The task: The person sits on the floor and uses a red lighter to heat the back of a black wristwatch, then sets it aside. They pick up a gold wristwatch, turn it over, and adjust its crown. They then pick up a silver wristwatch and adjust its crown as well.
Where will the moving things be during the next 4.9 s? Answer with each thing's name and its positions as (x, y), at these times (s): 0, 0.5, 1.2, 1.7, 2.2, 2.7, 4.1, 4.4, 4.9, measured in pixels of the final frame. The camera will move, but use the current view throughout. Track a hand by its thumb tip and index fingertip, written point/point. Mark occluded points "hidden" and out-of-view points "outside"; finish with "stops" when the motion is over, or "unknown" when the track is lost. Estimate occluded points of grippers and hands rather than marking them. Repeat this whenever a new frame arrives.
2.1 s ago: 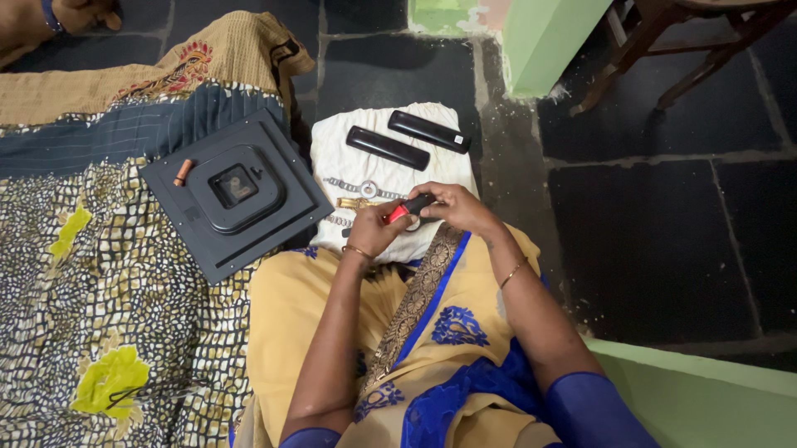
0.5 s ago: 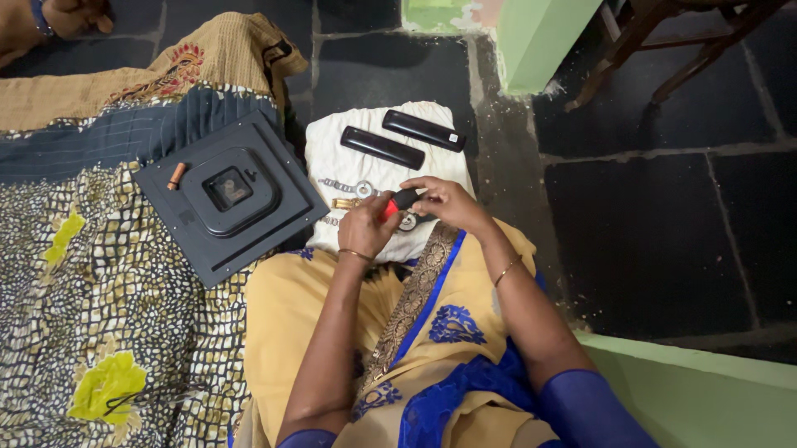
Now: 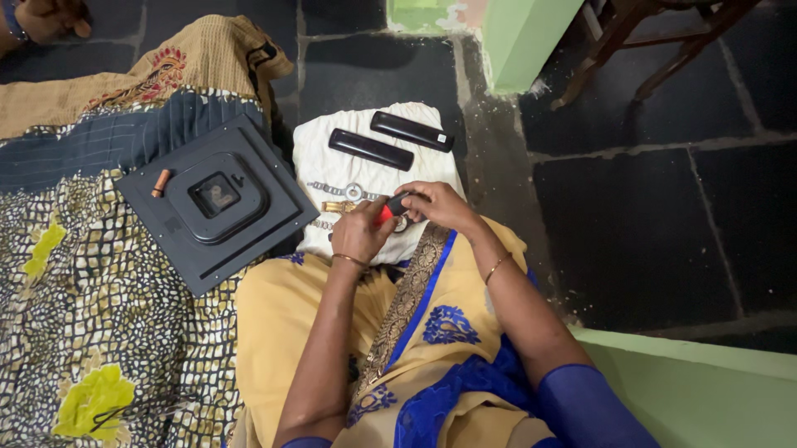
red and black lighter: (385, 213) (391, 214) (387, 212) (380, 215) (377, 217) (400, 167) (413, 147) stops
left hand: (395, 222)/(385, 197) (399, 222)/(389, 197) (395, 221)/(384, 198) (392, 225)/(385, 203) (390, 221)/(390, 203) (353, 218)/(343, 191) (326, 219)/(322, 207) (326, 218)/(323, 208) (275, 198)/(295, 191)
right hand: (405, 202)/(397, 195) (402, 187)/(410, 205) (396, 209)/(391, 198) (388, 203)/(413, 210) (389, 218)/(391, 215) (418, 180)/(417, 173) (433, 157)/(445, 141) (435, 161)/(449, 145) (427, 168)/(429, 164)

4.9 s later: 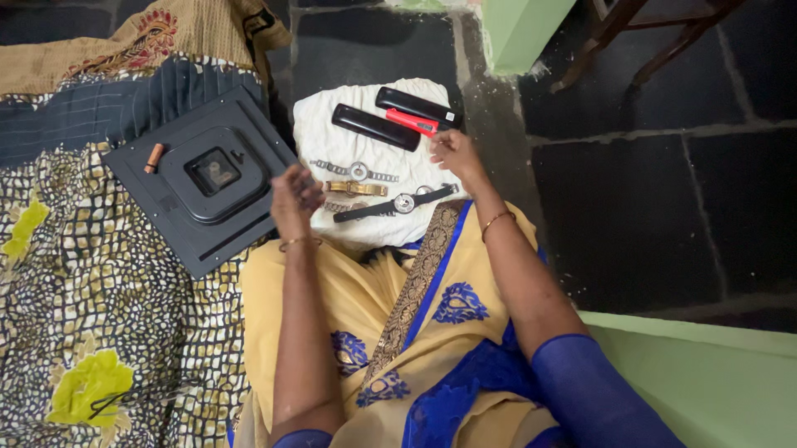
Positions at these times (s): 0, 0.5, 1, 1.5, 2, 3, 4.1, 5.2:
black-strap wristwatch: (403, 203) (403, 207) (401, 208) (401, 192) (399, 174) (378, 199) (364, 192) (363, 192)
left hand: (278, 174)/(298, 168) (292, 185)/(298, 181) (292, 184)/(299, 181) (295, 185)/(301, 181) (340, 188)/(353, 195) (358, 196)/(376, 188) (342, 187)/(362, 180) (345, 186)/(361, 178)
right hand: (433, 146)/(434, 142) (407, 210)/(401, 191) (409, 218)/(396, 201) (403, 209)/(392, 185) (398, 194)/(394, 166) (416, 173)/(418, 166) (432, 195)/(432, 192) (428, 199)/(432, 196)

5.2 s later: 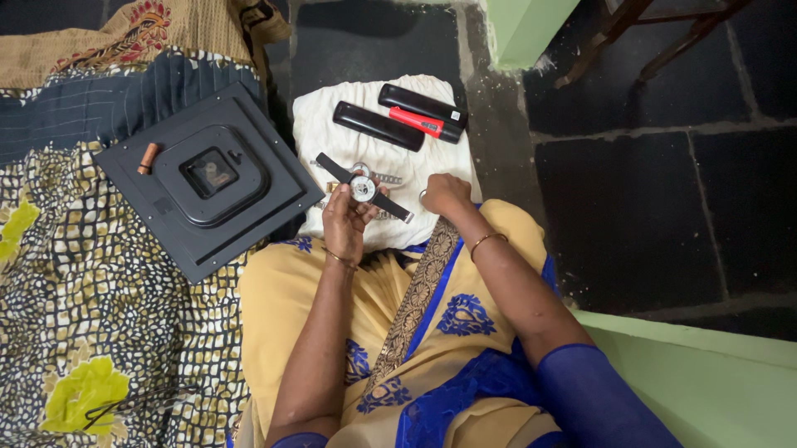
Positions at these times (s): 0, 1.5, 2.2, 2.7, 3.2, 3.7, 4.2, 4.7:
black-strap wristwatch: (362, 189) (361, 186) (375, 185) (389, 187) (395, 217) (382, 188) stops
left hand: (344, 184)/(361, 175) (348, 184)/(359, 177) (371, 193)/(358, 186) (372, 196)/(375, 210) (393, 219)/(381, 220) (379, 193)/(375, 180) stops
right hand: (429, 196)/(433, 192) (414, 180)/(418, 178) (397, 189)/(397, 186) (401, 186)/(400, 185) (402, 206)/(397, 206) (409, 167)/(409, 163) (392, 180)/(387, 178) (387, 182)/(384, 180)

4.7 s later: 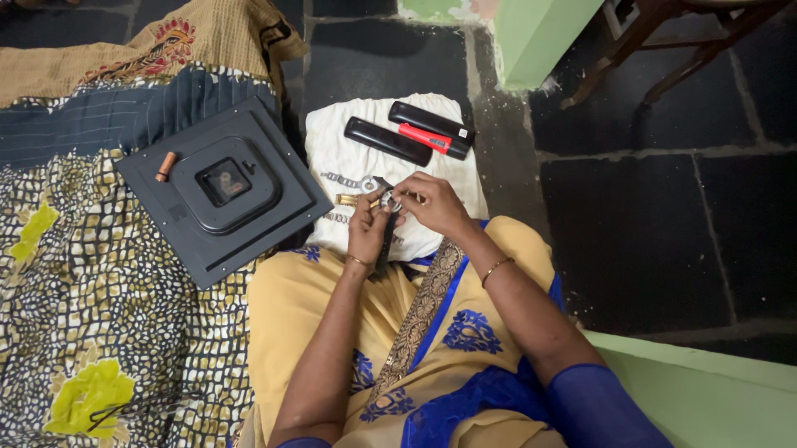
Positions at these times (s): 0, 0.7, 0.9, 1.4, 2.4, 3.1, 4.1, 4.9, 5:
right hand: (399, 197)/(396, 195) (401, 196)/(395, 197) (400, 195)/(395, 196) (399, 194)/(395, 195) (394, 199)/(395, 196) (394, 222)/(399, 197) (416, 185)/(406, 179) (395, 199)/(390, 195) (393, 203)/(386, 197)

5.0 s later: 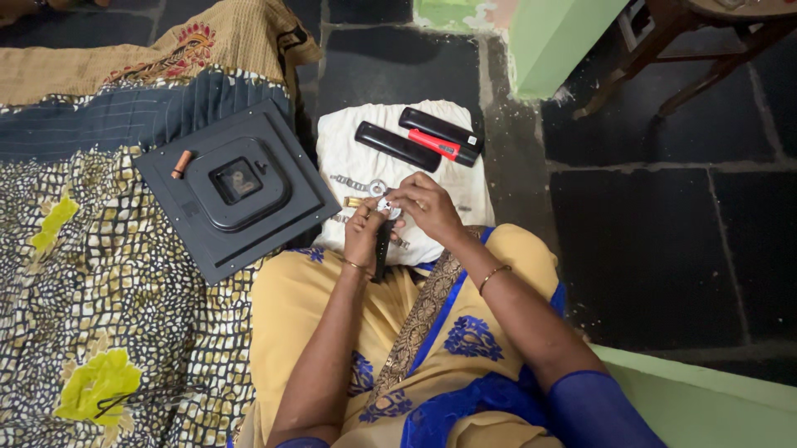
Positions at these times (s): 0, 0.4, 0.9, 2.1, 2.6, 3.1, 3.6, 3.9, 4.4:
right hand: (395, 203)/(389, 197) (394, 208)/(388, 203) (401, 203)/(390, 195) (400, 205)/(393, 198) (401, 211)/(390, 210) (399, 210)/(390, 205) (442, 172)/(439, 165) (453, 167)/(448, 161) (442, 182)/(440, 177)

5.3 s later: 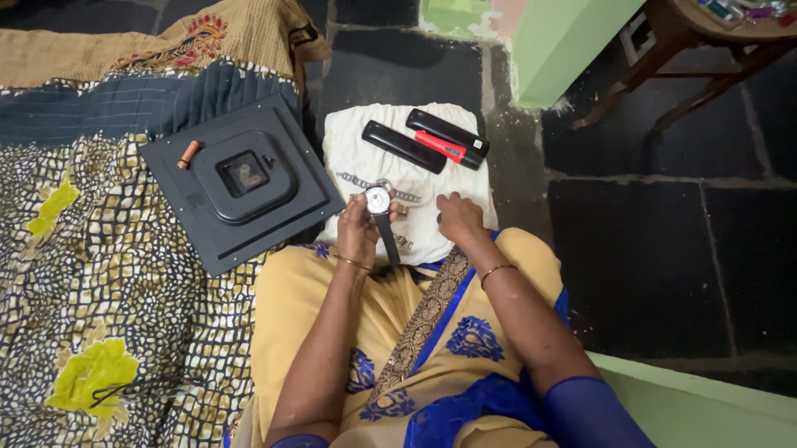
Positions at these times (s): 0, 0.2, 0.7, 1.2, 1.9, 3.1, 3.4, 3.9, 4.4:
black-strap wristwatch: (377, 200) (378, 197) (378, 203) (381, 201) (386, 198) (385, 197) (388, 201) (408, 199) (438, 185)
round silver watch back cover: (442, 219) (440, 215) (435, 203) (425, 190) (387, 196) (385, 196) (388, 199) (409, 199) (438, 185)
left hand: (360, 194)/(377, 191) (362, 193)/(381, 189) (372, 196)/(382, 193) (377, 195)/(385, 194) (373, 197)/(379, 200) (379, 199)/(378, 193) (384, 203)/(381, 192) (380, 200)/(372, 186) (403, 201)/(387, 179)
right hand: (444, 217)/(443, 208) (441, 225)/(440, 212) (429, 203)/(435, 202) (426, 183)/(421, 181) (393, 208)/(387, 192) (402, 201)/(402, 186) (403, 198)/(393, 207) (418, 199)/(415, 208) (445, 183)/(447, 190)

